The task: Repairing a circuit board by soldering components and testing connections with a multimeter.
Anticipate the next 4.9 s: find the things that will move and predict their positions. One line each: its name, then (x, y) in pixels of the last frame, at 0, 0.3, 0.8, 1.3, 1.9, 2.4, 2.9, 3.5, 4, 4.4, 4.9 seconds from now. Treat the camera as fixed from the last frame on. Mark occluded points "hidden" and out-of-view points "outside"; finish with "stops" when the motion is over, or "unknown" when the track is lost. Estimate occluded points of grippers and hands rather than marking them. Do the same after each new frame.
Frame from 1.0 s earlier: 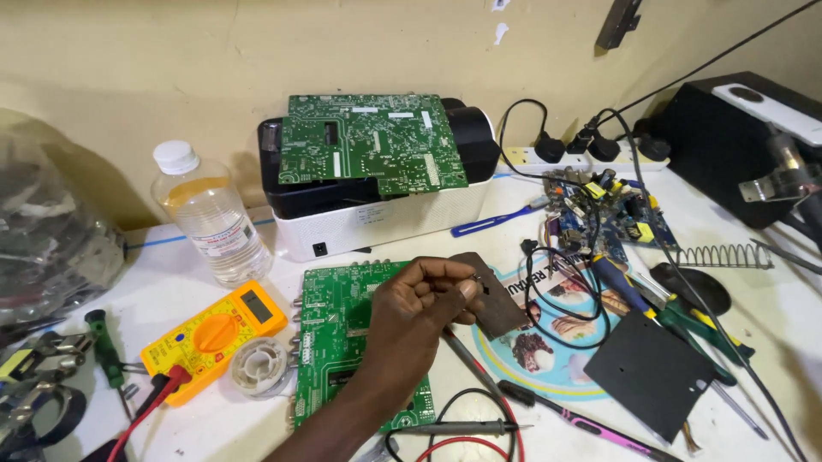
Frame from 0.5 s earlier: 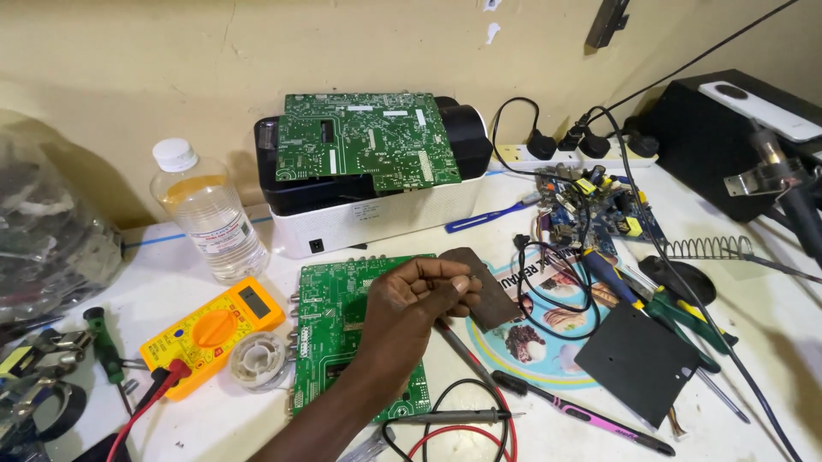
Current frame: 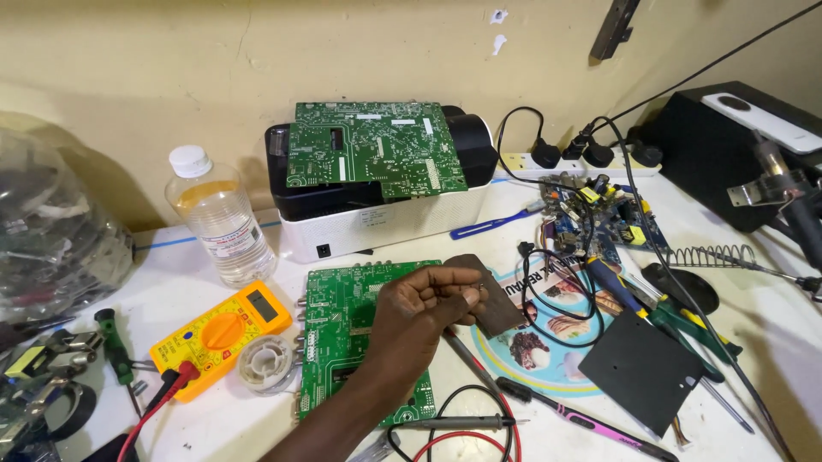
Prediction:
green-handled needle-nose pliers: (681, 321) (670, 316) (659, 321) (711, 257) (538, 278) (527, 289) (523, 290) (519, 293) (519, 293) (518, 292) (530, 290)

